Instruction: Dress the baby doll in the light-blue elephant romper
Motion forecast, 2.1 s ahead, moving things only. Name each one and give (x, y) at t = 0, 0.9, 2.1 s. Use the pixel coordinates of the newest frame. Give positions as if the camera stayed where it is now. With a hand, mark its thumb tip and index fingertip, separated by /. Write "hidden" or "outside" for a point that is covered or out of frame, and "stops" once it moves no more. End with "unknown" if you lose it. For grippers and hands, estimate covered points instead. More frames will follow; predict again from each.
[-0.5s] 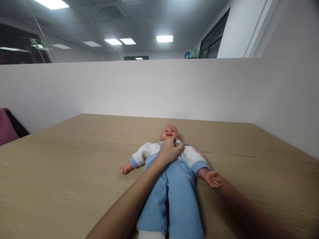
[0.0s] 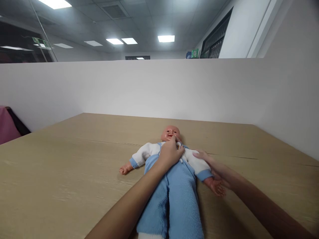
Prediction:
left hand: (182, 146)/(179, 143) (174, 146)/(171, 141) (154, 151)/(154, 149)
right hand: (196, 157)/(194, 154) (208, 179)/(205, 167) (204, 169)/(204, 155)

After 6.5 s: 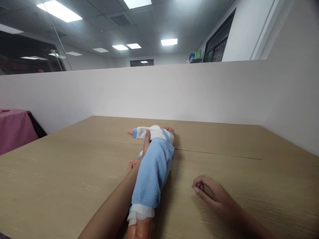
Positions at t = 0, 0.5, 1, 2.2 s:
baby doll in light-blue elephant romper: hidden (161, 168) (167, 170) (180, 178)
right hand: (196, 188)/(195, 191) (195, 188)/(194, 192) (198, 181)/(194, 181) (214, 164)/(215, 166)

